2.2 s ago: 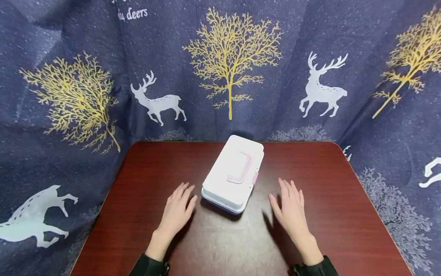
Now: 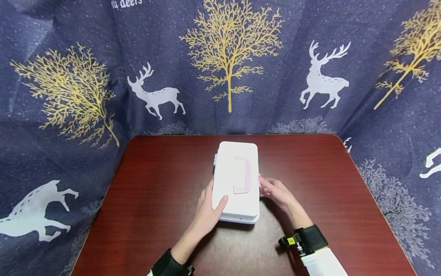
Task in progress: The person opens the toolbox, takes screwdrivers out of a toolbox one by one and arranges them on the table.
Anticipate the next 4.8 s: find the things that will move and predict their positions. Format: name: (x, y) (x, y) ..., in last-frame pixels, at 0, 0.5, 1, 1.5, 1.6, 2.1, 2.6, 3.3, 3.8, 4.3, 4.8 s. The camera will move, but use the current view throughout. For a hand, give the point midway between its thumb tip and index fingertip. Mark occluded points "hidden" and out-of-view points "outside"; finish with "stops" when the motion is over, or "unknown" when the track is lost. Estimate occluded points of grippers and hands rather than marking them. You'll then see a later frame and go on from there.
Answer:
right hand: (258, 181) (261, 177) (263, 177) (260, 179) (261, 179) (261, 188) (258, 185) (259, 182) (261, 180) (268, 181) (273, 182)

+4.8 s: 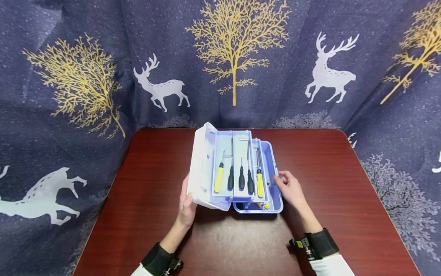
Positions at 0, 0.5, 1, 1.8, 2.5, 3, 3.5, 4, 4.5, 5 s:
white and blue plastic toolbox: (236, 171) (233, 174) (231, 175) (226, 176) stops
yellow-handled screwdriver: (220, 172) (220, 172) (220, 172) (220, 172) (220, 172) (181, 180) (185, 183) (185, 182) (202, 171) (240, 165)
left hand: (192, 182) (185, 181) (185, 188) (180, 190) (178, 179) stops
right hand: (276, 176) (275, 177) (273, 178) (269, 177) (216, 163) (181, 179) (182, 182) (181, 181) (198, 174) (240, 164)

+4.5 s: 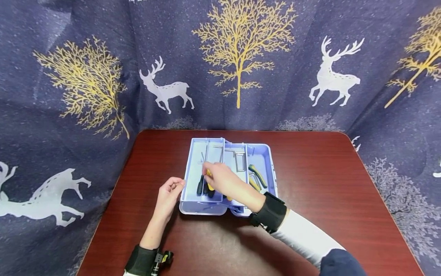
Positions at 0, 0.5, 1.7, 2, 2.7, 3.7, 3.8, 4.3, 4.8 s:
yellow-handled screwdriver: (208, 173) (245, 166) (308, 184) (312, 185) (306, 184) stops
right hand: (203, 176) (245, 166) (313, 189) (317, 190) (315, 184) (308, 188) (308, 188) (307, 180) (248, 163)

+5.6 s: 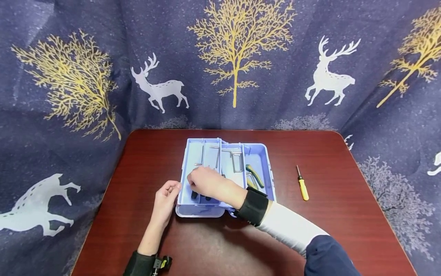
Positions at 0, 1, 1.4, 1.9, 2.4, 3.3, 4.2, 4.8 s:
black-handled screwdriver: (195, 186) (199, 173) (224, 174) (274, 176) (310, 182) (307, 184) stops
right hand: (193, 186) (194, 180) (223, 175) (274, 175) (311, 182) (309, 185) (311, 178) (248, 159)

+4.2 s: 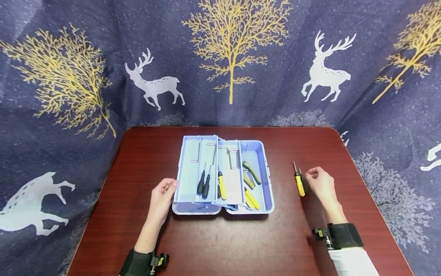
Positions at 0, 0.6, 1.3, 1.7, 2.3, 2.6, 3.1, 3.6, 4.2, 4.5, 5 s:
black-handled screwdriver: (202, 179) (202, 179) (202, 181) (203, 180) (207, 176) (214, 174) (243, 170) (298, 171) (311, 182) stops
right hand: (308, 174) (244, 156) (198, 181) (197, 184) (200, 180) (207, 176) (242, 172) (298, 173) (312, 183) stops

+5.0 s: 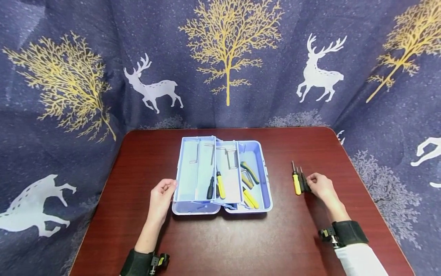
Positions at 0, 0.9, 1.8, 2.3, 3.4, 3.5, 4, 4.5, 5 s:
black-handled screwdriver: (211, 183) (211, 183) (211, 183) (209, 186) (212, 183) (215, 182) (248, 175) (298, 168) (309, 180)
right hand: (310, 181) (304, 172) (217, 175) (205, 189) (206, 185) (209, 184) (245, 176) (300, 168) (312, 180)

